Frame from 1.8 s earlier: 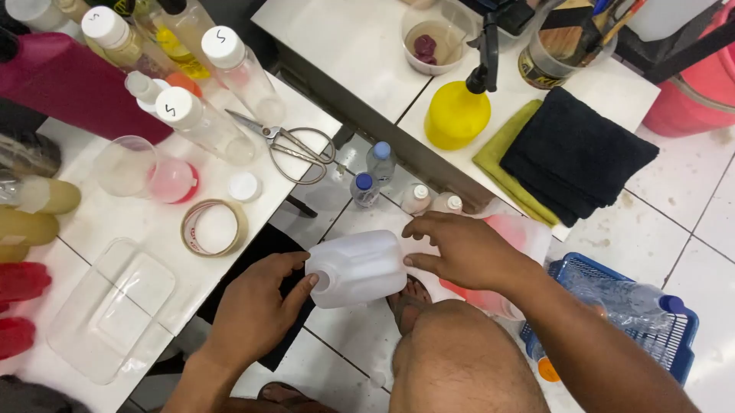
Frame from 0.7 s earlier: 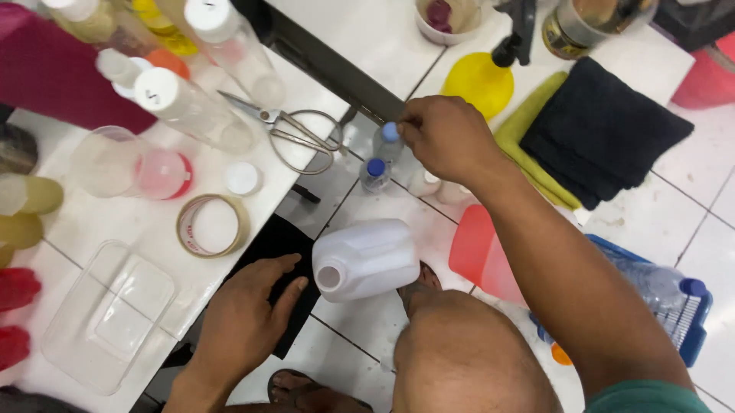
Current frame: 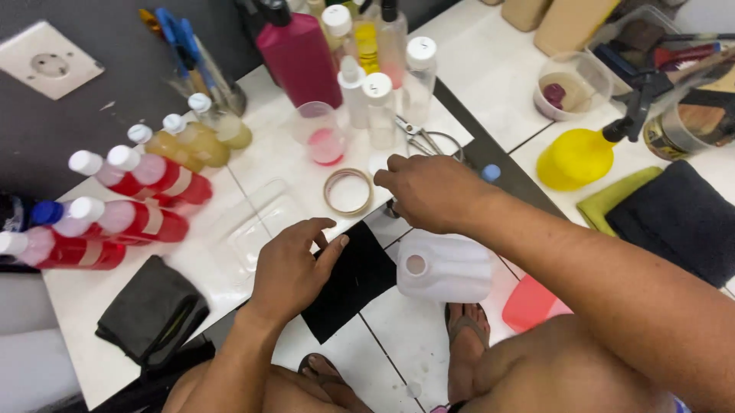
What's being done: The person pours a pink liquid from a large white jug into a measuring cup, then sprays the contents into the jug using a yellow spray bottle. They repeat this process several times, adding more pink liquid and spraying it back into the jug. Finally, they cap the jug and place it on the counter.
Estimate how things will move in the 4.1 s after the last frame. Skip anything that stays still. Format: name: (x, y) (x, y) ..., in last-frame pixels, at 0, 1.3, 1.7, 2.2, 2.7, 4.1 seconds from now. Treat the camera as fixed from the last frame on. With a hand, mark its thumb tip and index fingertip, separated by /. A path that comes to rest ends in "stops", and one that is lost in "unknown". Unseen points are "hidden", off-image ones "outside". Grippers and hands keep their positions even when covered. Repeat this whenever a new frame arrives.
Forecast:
left hand: (344, 237)/(332, 226) (268, 260)/(268, 255) (275, 249)/(264, 238) (287, 234)/(275, 222) (279, 242)/(269, 228) (283, 257)/(268, 251)
right hand: (401, 204)/(393, 190) (348, 187)/(356, 181) (339, 221)/(342, 213) (333, 160)/(331, 131) (320, 163)/(309, 111) (326, 153)/(319, 139)

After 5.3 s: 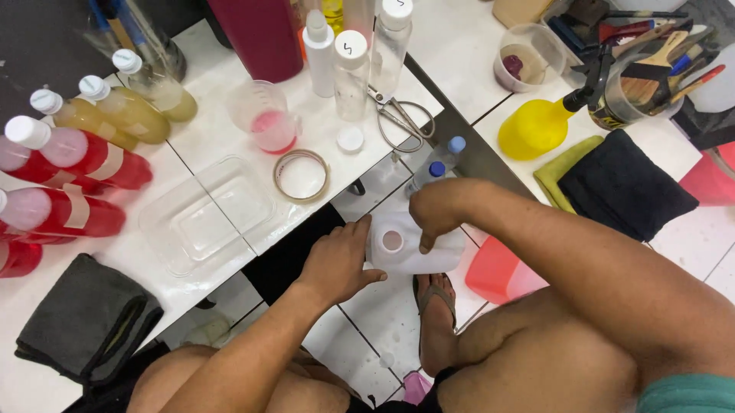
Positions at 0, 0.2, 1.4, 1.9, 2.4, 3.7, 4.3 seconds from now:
clear plastic measuring cup: (265, 117) (265, 117) (332, 137) (409, 199) (417, 207) (404, 224) (401, 227)
left hand: (384, 275)/(368, 218) (379, 270)/(356, 218) (346, 277)/(332, 236) (370, 267)/(359, 224) (384, 275)/(380, 210) (381, 281)/(379, 215) (381, 283)/(378, 216)
right hand: (423, 249)/(430, 229) (347, 173)/(347, 154) (379, 127)/(368, 134) (434, 192)/(436, 186) (424, 224)/(429, 202) (407, 237)/(423, 215) (402, 237)/(421, 217)

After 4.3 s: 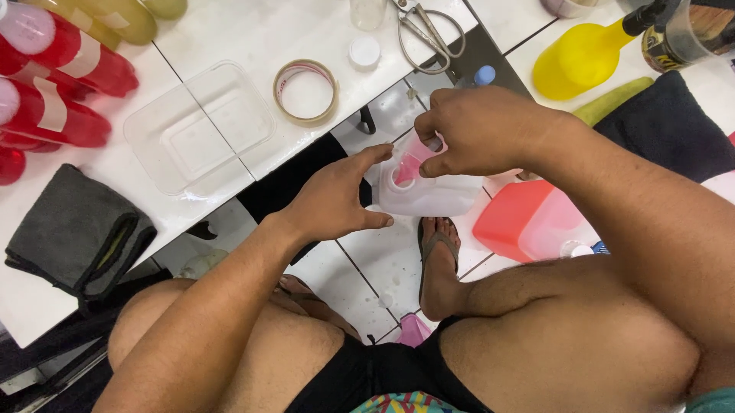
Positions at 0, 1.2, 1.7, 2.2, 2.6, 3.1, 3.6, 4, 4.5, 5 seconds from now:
clear plastic measuring cup: (416, 156) (399, 173) (391, 179) (392, 179) (391, 176) (394, 177) (398, 173) (426, 150) (402, 153) (376, 158)
left hand: (387, 218)/(390, 145) (383, 216)/(384, 156) (386, 218)/(386, 158) (387, 221)/(389, 155) (396, 224)/(384, 150) (401, 236)/(386, 151) (397, 233)/(386, 144) (390, 230)/(373, 124) (426, 198)/(390, 119) (395, 195)/(370, 133)
right hand: (415, 168)/(438, 149) (408, 189)/(414, 160) (404, 192)/(405, 164) (404, 192)/(401, 162) (405, 193)/(402, 158) (407, 194)/(408, 160) (404, 192)/(410, 157) (421, 153)/(446, 139) (432, 142)/(427, 142) (617, 40)/(692, 10)

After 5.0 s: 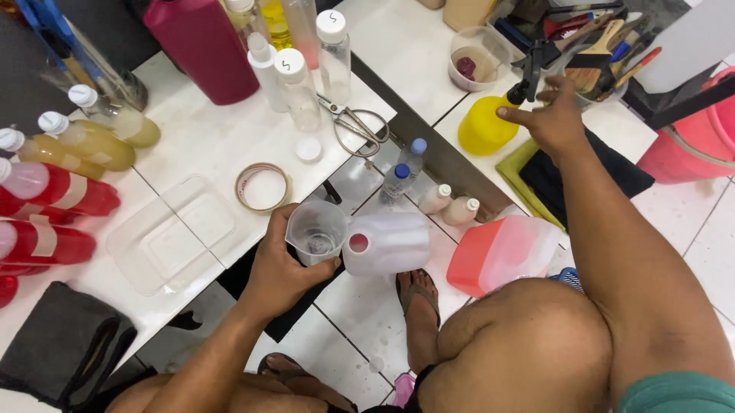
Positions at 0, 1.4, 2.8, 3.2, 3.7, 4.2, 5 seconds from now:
clear plastic measuring cup: (317, 233) (305, 270) (300, 275) (303, 272) stops
yellow spray bottle with black trigger: (491, 122) (444, 244) (431, 242) (434, 244) (445, 239) (443, 236) (438, 236)
left hand: (338, 262)/(311, 213) (305, 301)/(312, 244) (302, 306)/(307, 249) (311, 299)/(303, 244) (316, 294)/(300, 243) (317, 298)/(303, 245) (320, 299)/(296, 246)
right hand: (500, 109)/(549, 81) (341, 294)/(339, 275) (328, 284)/(335, 267) (330, 289)/(335, 274) (344, 286)/(347, 271) (342, 272)/(345, 258) (337, 273)/(340, 259)

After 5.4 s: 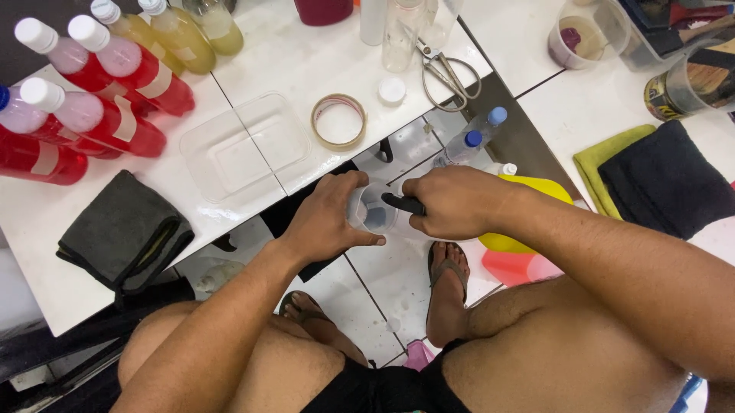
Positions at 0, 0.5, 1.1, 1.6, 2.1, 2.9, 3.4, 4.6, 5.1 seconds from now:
clear plastic measuring cup: (373, 209) (372, 207) (374, 210) (375, 206) (374, 205) (370, 220) (367, 212) (375, 208) (365, 195)
yellow spray bottle with black trigger: (524, 210) (534, 209) (528, 220) (511, 232) (506, 229) (518, 200) (524, 200) (522, 213) (509, 217)
left hand: (383, 240)/(369, 184) (384, 238)/(367, 183) (385, 235)/(373, 181) (386, 236)/(377, 178) (386, 239)/(379, 183) (362, 250)/(387, 201) (368, 246)/(379, 192) (384, 235)/(373, 179) (387, 223)/(357, 170)
right hand: (416, 219)/(417, 208) (419, 221)/(427, 212) (417, 239)/(427, 230) (410, 234)/(413, 230) (412, 223)/(408, 218) (415, 228)/(409, 215) (418, 222)/(418, 212) (412, 234)/(415, 227) (410, 218)/(416, 214)

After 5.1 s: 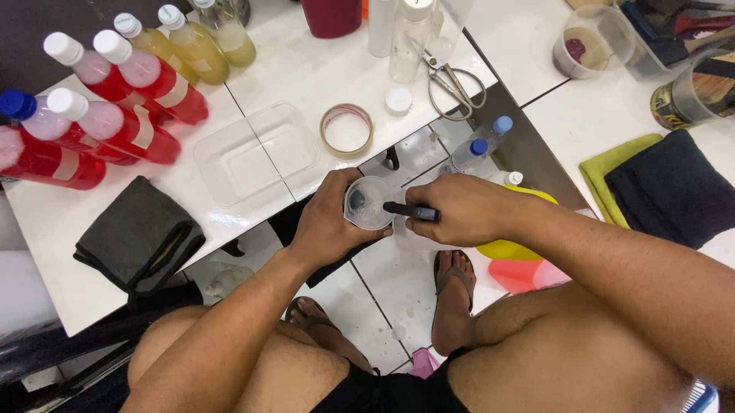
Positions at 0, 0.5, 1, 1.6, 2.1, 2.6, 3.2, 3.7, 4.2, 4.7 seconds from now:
clear plastic measuring cup: (371, 203) (370, 201) (371, 200) (372, 200) (376, 200) (392, 187) (400, 183) (409, 184) (423, 186) (435, 188)
yellow spray bottle with black trigger: (513, 226) (517, 227) (518, 229) (512, 240) (512, 237) (607, 117) (601, 99) stops
left hand: (393, 231)/(364, 179) (393, 228)/(361, 176) (394, 229)/(362, 175) (395, 231)/(362, 174) (400, 232)/(368, 174) (418, 219)/(384, 167) (422, 211)/(392, 164) (434, 213)/(407, 165) (443, 214)/(424, 155) (445, 252)/(420, 158)
right hand: (415, 225)/(421, 222) (413, 222)/(420, 218) (410, 222)/(421, 221) (404, 214)/(419, 218) (408, 212)/(417, 211) (627, 41)/(620, 37) (659, 38)/(658, 38) (619, 122)/(624, 136) (448, 177)/(442, 175) (458, 181)/(456, 179)

